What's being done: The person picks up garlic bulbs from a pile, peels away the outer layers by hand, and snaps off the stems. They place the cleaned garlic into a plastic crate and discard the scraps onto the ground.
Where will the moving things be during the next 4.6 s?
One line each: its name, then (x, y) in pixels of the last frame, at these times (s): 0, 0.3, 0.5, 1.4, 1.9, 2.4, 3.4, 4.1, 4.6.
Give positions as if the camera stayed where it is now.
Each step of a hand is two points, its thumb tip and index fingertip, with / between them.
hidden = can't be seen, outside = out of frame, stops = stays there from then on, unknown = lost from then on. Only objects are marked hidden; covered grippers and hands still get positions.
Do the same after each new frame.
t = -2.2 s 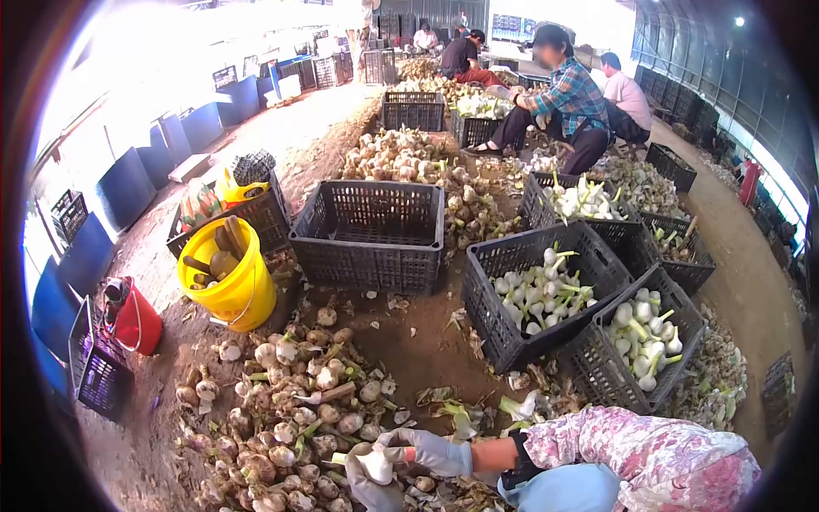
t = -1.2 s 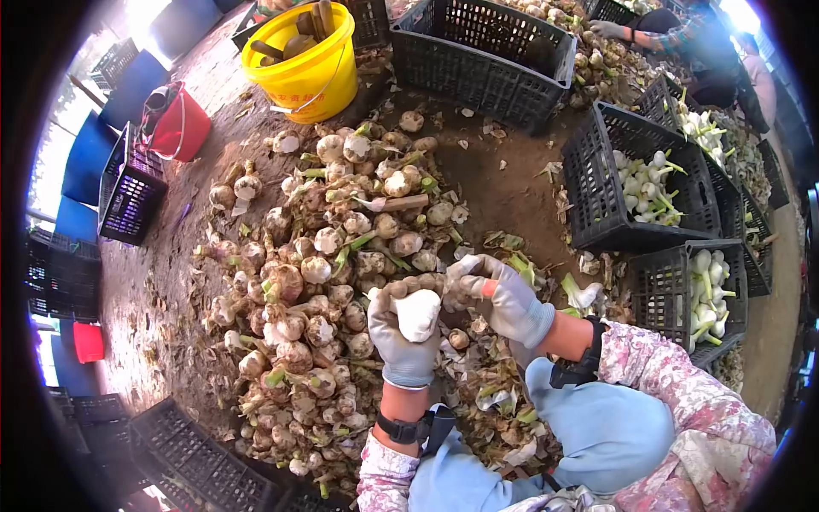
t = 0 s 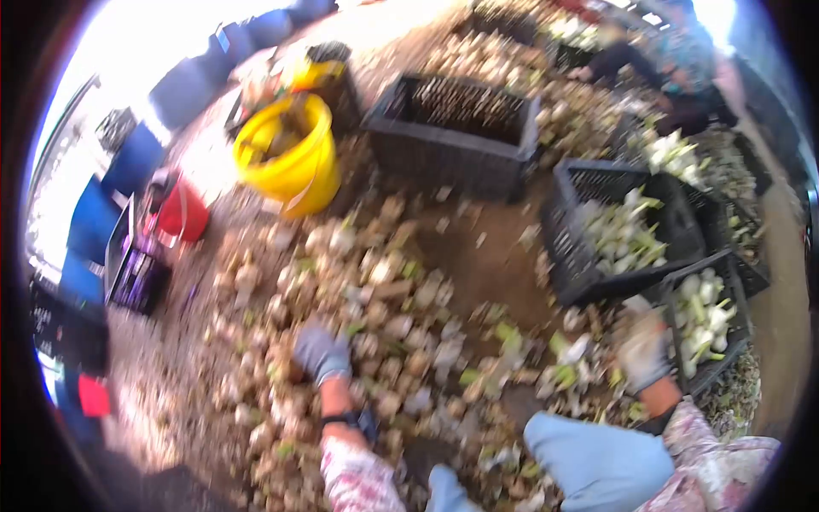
garlic bulb with green stem: hidden hidden (321, 356) (449, 371) (446, 379) (446, 379) (435, 387) (429, 383) (424, 379)
left hand: (347, 331)/(315, 319) (339, 341)/(317, 332) (342, 352)/(310, 345) (474, 378)/(433, 349) (480, 397)/(429, 354) (416, 374)/(445, 360) (419, 385)/(447, 360) (417, 382)/(422, 352) (422, 384)/(412, 355)
right hand: (655, 312)/(635, 307) (526, 343)/(499, 346) (475, 338)/(452, 346) (450, 353)/(438, 353) (459, 368)/(441, 361) (469, 359)/(453, 342) (520, 283)/(515, 271) (441, 376)/(434, 362) (443, 373)/(438, 358)

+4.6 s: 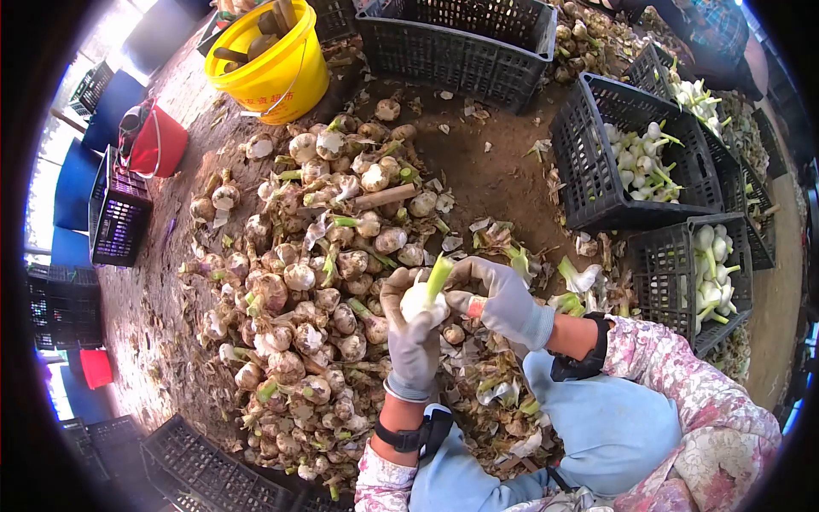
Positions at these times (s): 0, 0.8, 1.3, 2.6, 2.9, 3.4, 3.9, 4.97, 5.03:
garlic bulb with green stem: (424, 305) (426, 296) (432, 298) (675, 180) hidden hidden hidden hidden hidden
garlic bulb with long green stem: (308, 338) (308, 338) (308, 338) hidden (277, 329) (305, 326) (451, 303) (456, 309) (456, 312)
left hand: (422, 312)/(409, 275) (421, 304)/(398, 273) (419, 307)/(408, 285) (311, 309)/(267, 323) (301, 330)/(265, 320) (302, 328)/(282, 320) (424, 300)/(425, 291) (475, 313)/(446, 285) (475, 315)/(446, 287)
right hand: (448, 298)/(441, 279) (452, 290)/(446, 266) (458, 279)/(460, 272) (671, 207)/(647, 194) (564, 245)/(531, 241) (472, 292)/(450, 288) (454, 306)/(426, 292) (479, 272)/(452, 280) (470, 276)/(452, 288)

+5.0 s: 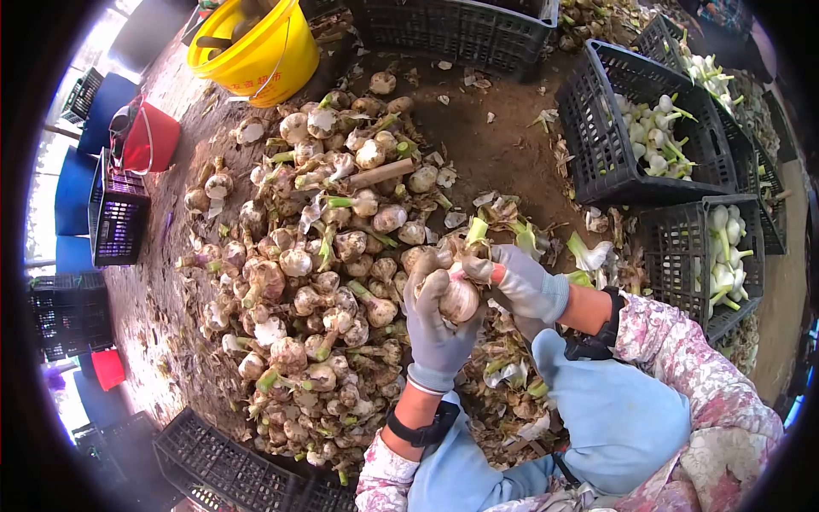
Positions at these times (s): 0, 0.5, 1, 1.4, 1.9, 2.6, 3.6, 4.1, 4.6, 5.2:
garlic bulb with long green stem: (457, 298) (446, 306) (444, 280) (442, 311) (411, 310) (394, 314) (421, 318) (458, 300) (741, 243) hidden
round garlic bulb with pale stem: (296, 262) (296, 262) (296, 262) (296, 262) (296, 262) (296, 262) (296, 262) (296, 262) (299, 262) (459, 295)
left hand: (479, 300)/(444, 273) (477, 316)/(427, 277) (454, 302)/(437, 267) (448, 304)/(443, 276) (381, 300)/(404, 276) (362, 292)/(389, 282) (387, 294)/(406, 300) (413, 273)/(436, 248) (317, 272)/(284, 251) (476, 306)/(442, 268)
right hand: (472, 260)/(452, 272) (476, 282)/(458, 279) (483, 267)/(465, 265) (501, 287)/(465, 288) (535, 251)/(532, 237) (479, 328)/(470, 299) (443, 316)/(441, 297) (472, 313)/(443, 270) (666, 239)/(639, 225) (470, 266)/(455, 267)

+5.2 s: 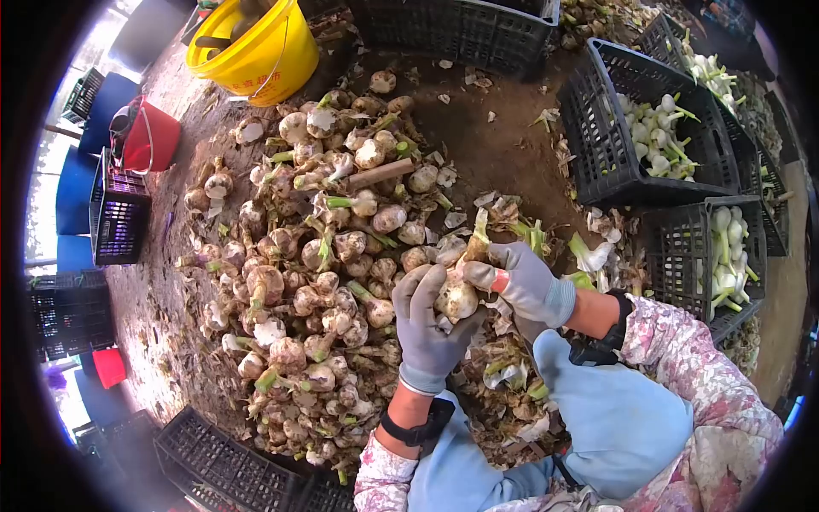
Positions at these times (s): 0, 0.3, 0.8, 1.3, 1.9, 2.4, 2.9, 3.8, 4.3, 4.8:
round garlic bulb with pale stem: (457, 297) (447, 301) (445, 296) (410, 307) (409, 315) (399, 302) (613, 232) hidden hidden hidden
large purplish garlic bulb: (264, 283) (264, 283) (264, 283) (264, 283) (264, 283) (264, 283) (340, 282) (475, 277) (461, 303) (459, 313)
left hand: (474, 309)/(440, 270) (469, 312)/(432, 270) (447, 291)/(435, 270) (382, 304)/(394, 281) (363, 299)/(395, 281) (361, 282)/(382, 262) (309, 260)/(280, 246) (465, 293)/(444, 258) (479, 310)/(451, 267) (487, 321)/(439, 274)
right hand: (468, 268)/(453, 269) (472, 281)/(456, 264) (467, 299)/(457, 286) (514, 259)/(499, 238) (482, 292)/(480, 282) (454, 340)/(444, 321) (642, 221)/(600, 215) (490, 276)/(477, 256) (480, 274)/(467, 277) (484, 290)/(467, 273)

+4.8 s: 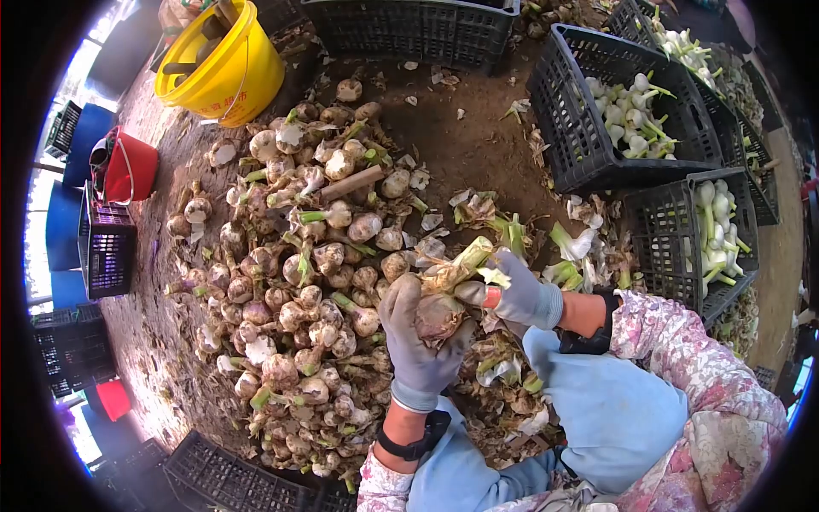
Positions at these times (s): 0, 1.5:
large purplish garlic bulb: (436, 317) (412, 328)
left hand: (466, 323)/(410, 282) (390, 325)/(391, 292)
right hand: (459, 292)/(442, 277) (500, 254)/(502, 236)

